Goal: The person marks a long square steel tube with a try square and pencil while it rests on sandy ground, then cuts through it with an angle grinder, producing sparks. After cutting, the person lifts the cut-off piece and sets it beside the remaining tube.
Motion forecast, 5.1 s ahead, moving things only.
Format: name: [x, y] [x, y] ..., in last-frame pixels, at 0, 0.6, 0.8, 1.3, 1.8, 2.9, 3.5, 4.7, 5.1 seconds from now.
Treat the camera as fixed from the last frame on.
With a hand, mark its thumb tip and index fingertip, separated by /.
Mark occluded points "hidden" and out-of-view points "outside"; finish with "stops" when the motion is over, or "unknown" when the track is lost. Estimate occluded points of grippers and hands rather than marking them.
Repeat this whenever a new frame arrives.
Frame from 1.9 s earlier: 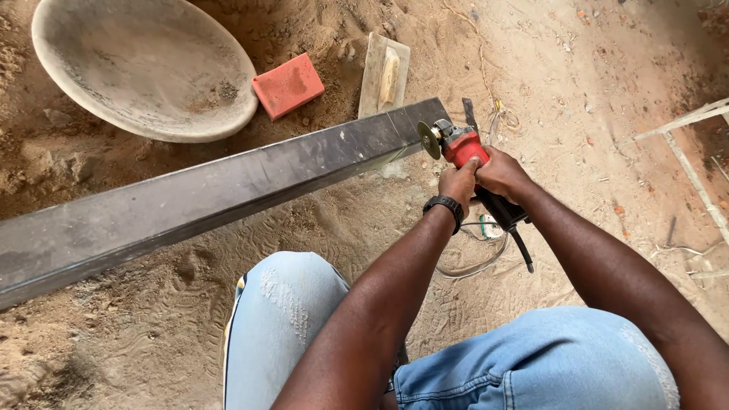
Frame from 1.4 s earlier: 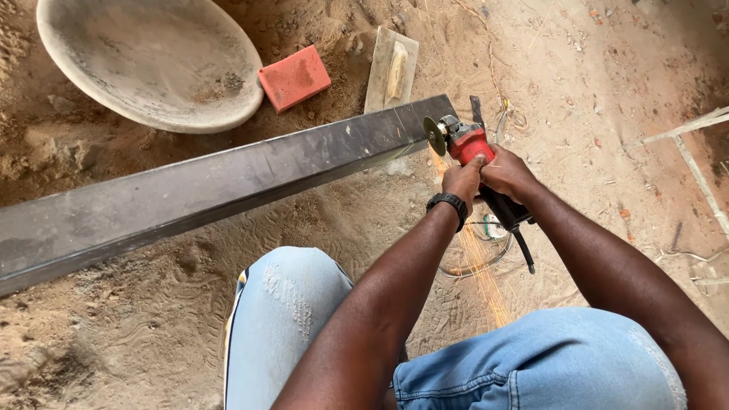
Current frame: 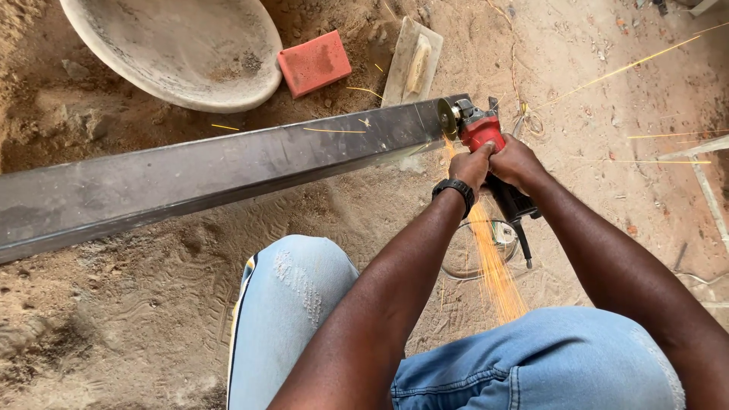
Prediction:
red and black angle grinder: [485, 141] [487, 136] [486, 134] [486, 130] [484, 126] [488, 156] [493, 163] [492, 157] [491, 155]
left hand: [490, 143]/[487, 159] [494, 136]/[491, 154] [493, 136]/[489, 155] [491, 130]/[487, 149] [488, 127]/[481, 146] [494, 161]/[487, 177] [497, 168]/[490, 185] [496, 159]/[491, 176] [495, 159]/[491, 177]
right hand: [480, 159]/[491, 147] [480, 155]/[492, 143] [481, 153]/[492, 143] [481, 147]/[493, 140] [475, 145]/[489, 137] [481, 174]/[492, 165] [487, 181]/[498, 171] [487, 174]/[499, 165] [489, 171]/[499, 163]

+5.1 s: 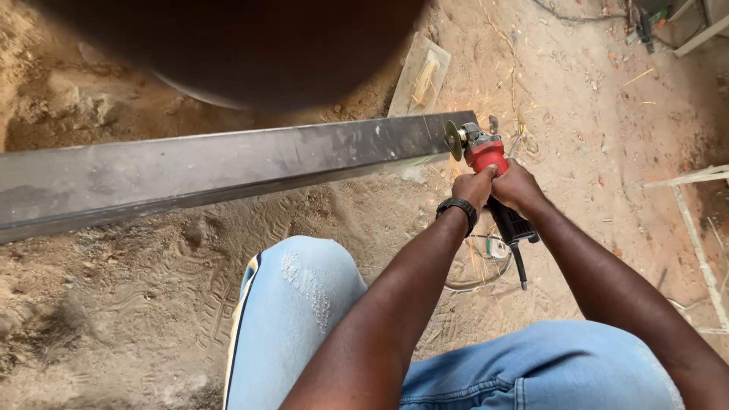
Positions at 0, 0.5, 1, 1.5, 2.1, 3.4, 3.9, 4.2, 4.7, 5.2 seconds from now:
red and black angle grinder: [491, 163] [488, 161] [488, 162] [491, 159] [488, 154] [484, 151] [485, 163] [486, 148] [480, 150] [500, 159]
left hand: [495, 166]/[489, 184] [492, 163]/[485, 182] [493, 166]/[484, 184] [495, 160]/[485, 177] [492, 157]/[482, 175] [491, 153]/[480, 169] [492, 164]/[476, 184] [489, 153]/[476, 170] [483, 153]/[470, 169] [510, 167]/[495, 176]
right hand: [488, 178]/[498, 171] [485, 177]/[494, 171] [481, 178]/[490, 173] [487, 173]/[495, 173] [484, 172]/[496, 166] [480, 167]/[490, 164] [481, 179]/[495, 175] [482, 167]/[493, 161] [473, 166]/[487, 161] [490, 173]/[497, 163]

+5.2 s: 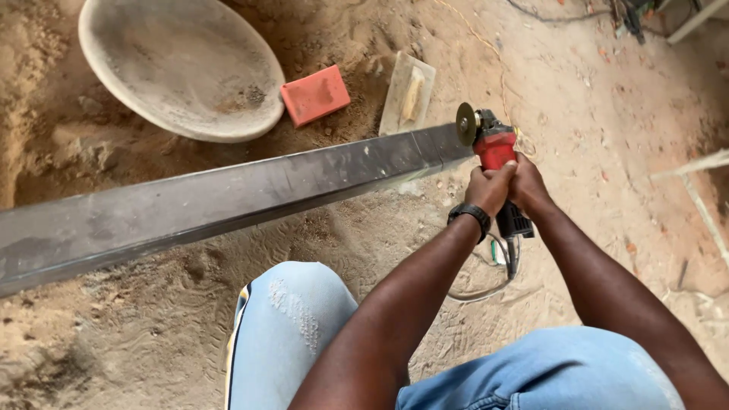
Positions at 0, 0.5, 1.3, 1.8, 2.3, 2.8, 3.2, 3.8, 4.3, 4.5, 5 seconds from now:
red and black angle grinder: [498, 157] [493, 196] [500, 197] [488, 199] [470, 191] [471, 189] [469, 183] [467, 178] [468, 173] [467, 171] [465, 167]
left hand: [508, 163]/[495, 173] [497, 204]/[497, 209] [507, 208]/[503, 212] [495, 206]/[489, 213] [474, 192]/[466, 200] [477, 190]/[466, 198] [478, 183]/[459, 193] [476, 179]/[457, 189] [475, 174]/[455, 186] [476, 171]/[453, 181] [472, 168]/[450, 173]
right hand: [490, 171]/[496, 161] [495, 213]/[501, 198] [496, 214]/[504, 198] [480, 216]/[491, 196] [468, 211]/[472, 195] [467, 208]/[472, 192] [467, 201]/[469, 184] [466, 199]/[469, 183] [464, 194]/[466, 182] [466, 193]/[468, 177] [463, 186]/[467, 172]

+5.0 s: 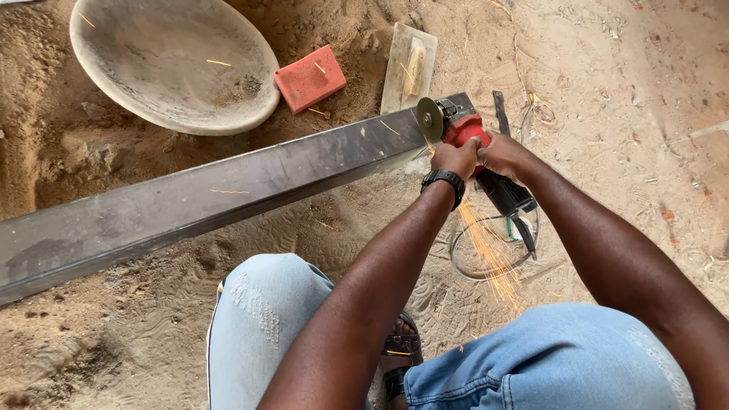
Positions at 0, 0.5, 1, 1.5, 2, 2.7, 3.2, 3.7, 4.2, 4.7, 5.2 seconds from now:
red and black angle grinder: [470, 138] [468, 134] [466, 131] [463, 128] [464, 127] [480, 171] [479, 175] [478, 164] [476, 160] stops
left hand: [477, 138]/[455, 146] [473, 135]/[456, 148] [472, 131]/[454, 146] [468, 128]/[450, 143] [468, 127]/[450, 140] [488, 172]/[470, 184] [487, 178]/[471, 192] [486, 167]/[466, 179] [483, 163]/[464, 175] [482, 162]/[462, 174] [482, 159]/[460, 171]
right hand: [468, 157]/[472, 143] [463, 155]/[465, 144] [461, 151]/[462, 142] [460, 151]/[462, 139] [458, 148]/[458, 137] [476, 186]/[486, 174] [476, 192]/[486, 179] [475, 183]/[475, 174] [473, 181]/[473, 169] stops

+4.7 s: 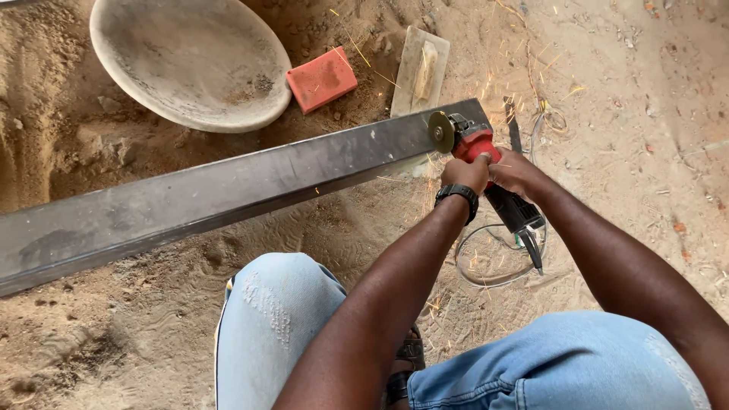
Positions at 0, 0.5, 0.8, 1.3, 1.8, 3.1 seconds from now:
red and black angle grinder: [480, 151] [479, 150] [477, 144] [474, 136] [475, 139] [602, 277]
left hand: [487, 154]/[467, 167] [487, 152]/[465, 164] [485, 146]/[463, 155] [484, 140]/[465, 154] [483, 142]/[464, 156] [446, 149]/[441, 152]
right hand: [476, 171]/[476, 161] [477, 168]/[482, 158] [474, 165]/[477, 161] [475, 158]/[480, 146] [470, 159]/[475, 153] [584, 281]/[597, 278]

